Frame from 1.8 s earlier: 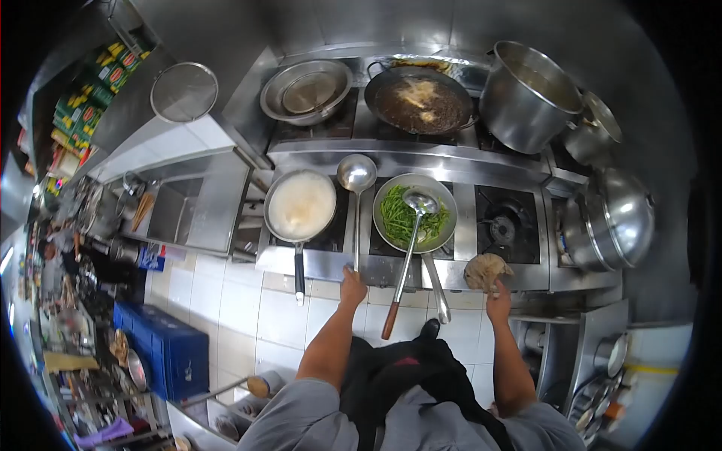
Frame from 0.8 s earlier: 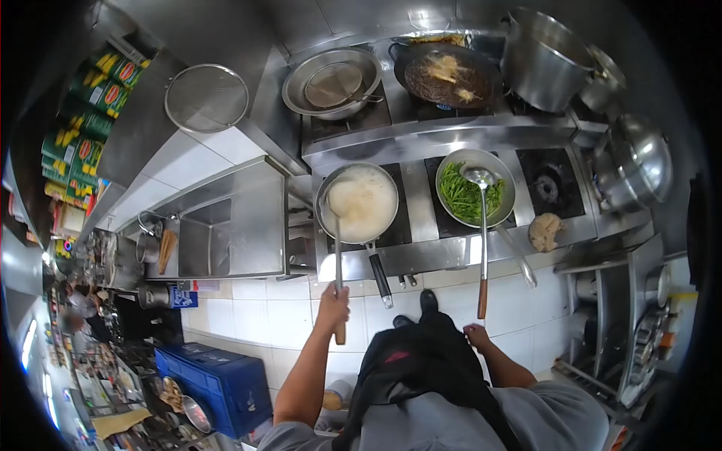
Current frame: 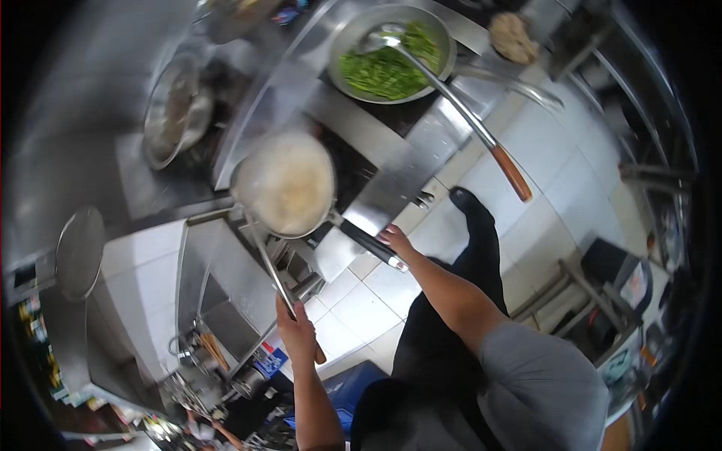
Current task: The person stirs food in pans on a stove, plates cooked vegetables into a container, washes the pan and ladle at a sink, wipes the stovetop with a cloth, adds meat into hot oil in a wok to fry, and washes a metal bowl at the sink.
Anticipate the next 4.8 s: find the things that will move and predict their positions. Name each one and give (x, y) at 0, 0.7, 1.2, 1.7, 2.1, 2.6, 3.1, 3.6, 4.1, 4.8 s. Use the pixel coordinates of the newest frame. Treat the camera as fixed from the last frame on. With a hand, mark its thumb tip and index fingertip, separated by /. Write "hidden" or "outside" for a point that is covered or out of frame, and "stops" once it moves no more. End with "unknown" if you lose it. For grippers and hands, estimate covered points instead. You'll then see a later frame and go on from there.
steel ladle with light wooden handle: (266, 262) (296, 257) (312, 259) (278, 277) (285, 352) outside outside outside outside outside
black-handled pan of soup: (287, 184) (287, 184) (287, 184) (291, 186) (303, 219) (379, 333) (452, 391) (471, 422) (474, 426) (418, 418)
left hand: (298, 303)/(287, 290) (313, 294)/(316, 281) (318, 306)/(328, 290) (340, 319)/(327, 310) (354, 375)/(331, 369) (514, 436)/(498, 428) (566, 434)/(560, 421) outside/(553, 449) outside outside
right hand: (377, 229)/(381, 220) (375, 230)/(375, 230) (377, 234)/(371, 248) (373, 243)/(383, 236) (418, 248)/(421, 234) (512, 328)/(512, 314) (540, 365)/(534, 358) (504, 412)/(492, 409) (512, 423)/(501, 421) (504, 412)/(499, 404)

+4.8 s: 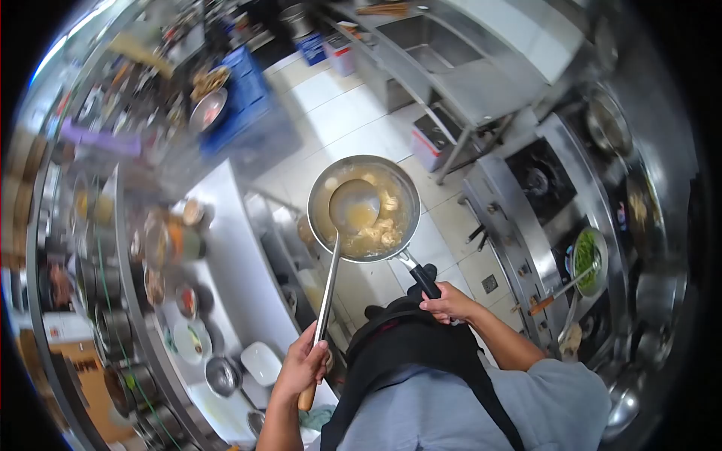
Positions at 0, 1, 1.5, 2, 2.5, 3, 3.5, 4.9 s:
steel ladle with light wooden handle: (333, 271) (502, 159) (510, 148) (554, 198) (549, 232) (559, 223) (560, 217) (560, 217)
black-handled pan of soup: (364, 209) (551, 170) stops
steel ladle with reddish-brown handle: (567, 285) (567, 285) (567, 285) (567, 285) (567, 285) (567, 285) (567, 285) (582, 263)
left hand: (327, 339)/(324, 318) (510, 177)/(509, 165) (506, 156)/(518, 144) (571, 211)/(570, 209) (539, 250)/(539, 243) (517, 285)/(516, 280) (460, 313)/(456, 313) (564, 268)/(573, 258)
right hand: (421, 304)/(432, 298) (526, 214)/(526, 220) (486, 223)/(475, 218) (490, 213)/(482, 210) (473, 282)/(474, 278) (509, 325)/(505, 329) (516, 348)/(512, 354) (573, 316)/(563, 320)

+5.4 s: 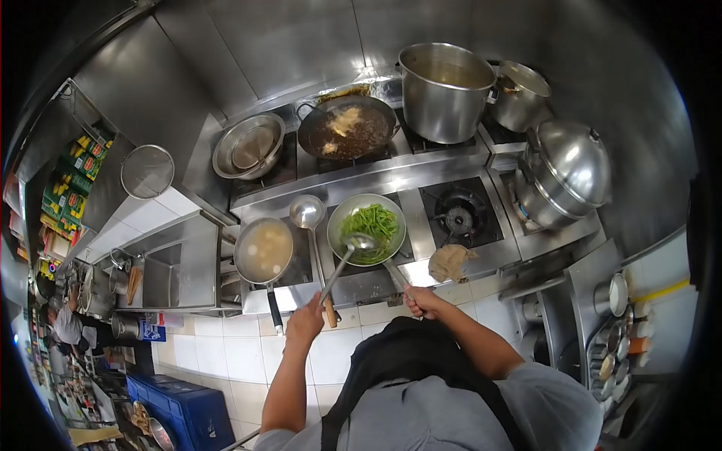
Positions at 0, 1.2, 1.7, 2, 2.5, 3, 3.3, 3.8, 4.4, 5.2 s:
steel ladle with reddish-brown handle: (338, 271) (349, 281) (350, 275) (363, 271) (350, 268) (355, 258) (351, 269) (347, 273) (363, 274) (368, 251)
left hand: (322, 304)/(319, 289) (326, 325)/(325, 312) (330, 329)/(328, 311) (348, 313)/(345, 297) (334, 313)/(331, 300) (346, 297)/(342, 284) (337, 310)/(334, 298) (337, 309)/(334, 297) (352, 310)/(350, 302) (358, 291)/(353, 274)
right hand: (405, 282)/(406, 294) (398, 299)/(406, 300) (404, 297)/(413, 297) (400, 288)/(408, 293) (402, 285)/(406, 295) (402, 285)/(407, 293) (403, 286)/(408, 293) (405, 281)/(410, 288) (406, 274)/(411, 283) (401, 286)/(408, 290)

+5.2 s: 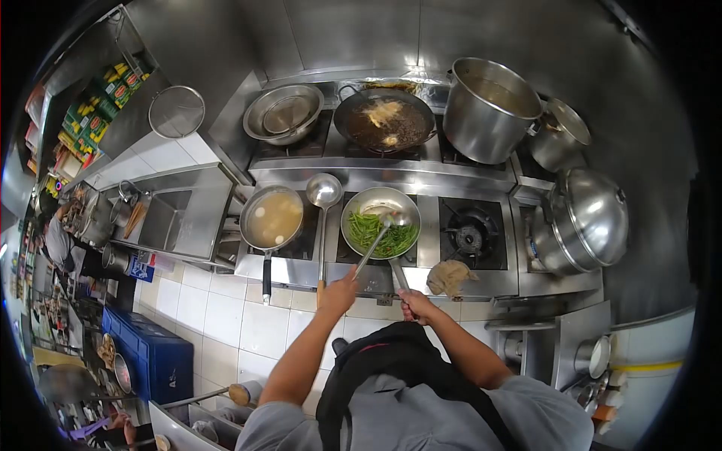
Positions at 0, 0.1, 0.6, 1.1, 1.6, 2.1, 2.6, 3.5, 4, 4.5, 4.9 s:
steel ladle with reddish-brown handle: (375, 245) (357, 261) (349, 259) (352, 253) (360, 252) (368, 262) (353, 260) (361, 247) (350, 239) (350, 246) (360, 249)
left hand: (355, 281)/(354, 264) (330, 290)/(331, 272) (323, 299)/(323, 281) (326, 289)/(326, 273) (346, 292)/(343, 275) (339, 301)/(340, 286) (329, 304)/(329, 287) (347, 276)/(353, 271) (345, 272)/(340, 256) (324, 283)/(326, 268) (336, 282)/(336, 268)

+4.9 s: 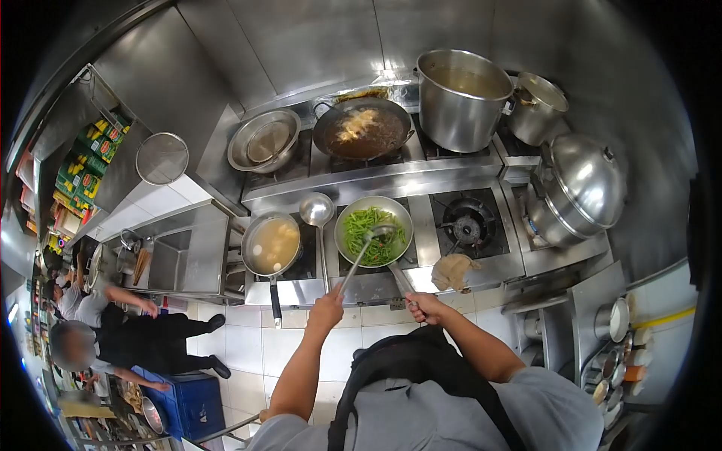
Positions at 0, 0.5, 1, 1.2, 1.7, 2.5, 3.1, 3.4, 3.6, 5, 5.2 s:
steel pan of green vegetables: (373, 232) (374, 241) (374, 250) (367, 231) (365, 220) (374, 228) stops
steel ladle with reddish-brown handle: (358, 259) (354, 246) (355, 298) (348, 273) (344, 269) (345, 261) (360, 256) (352, 268) (345, 250) (341, 247) (361, 261)
left hand: (341, 295)/(339, 281) (344, 277)/(341, 264) (321, 336)/(323, 325) (325, 311)/(322, 301) (321, 307)/(320, 296) (321, 313)/(320, 301) (345, 294)/(343, 280) (330, 308)/(329, 292) (336, 277)/(330, 266) (339, 279)/(335, 268) (339, 291)/(338, 277)

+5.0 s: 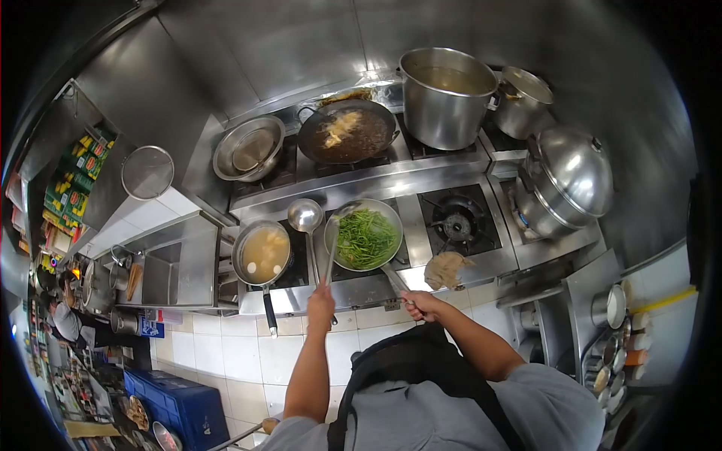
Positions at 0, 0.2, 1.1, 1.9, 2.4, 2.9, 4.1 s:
steel ladle with reddish-brown handle: (332, 253) (352, 265) (339, 289) (319, 256) (338, 261) (349, 275) (327, 255)
left hand: (332, 285)/(327, 274) (332, 297)/(331, 283) (312, 335)/(311, 323) (295, 283)/(294, 273) (321, 295)/(319, 285) (329, 312)/(326, 300) (311, 301)/(307, 289)
right hand: (402, 288)/(404, 298) (402, 287)/(405, 298) (400, 304)/(405, 305) (391, 299)/(396, 295) (391, 303)/(397, 298) (392, 302)/(399, 299) (395, 307)/(396, 301)

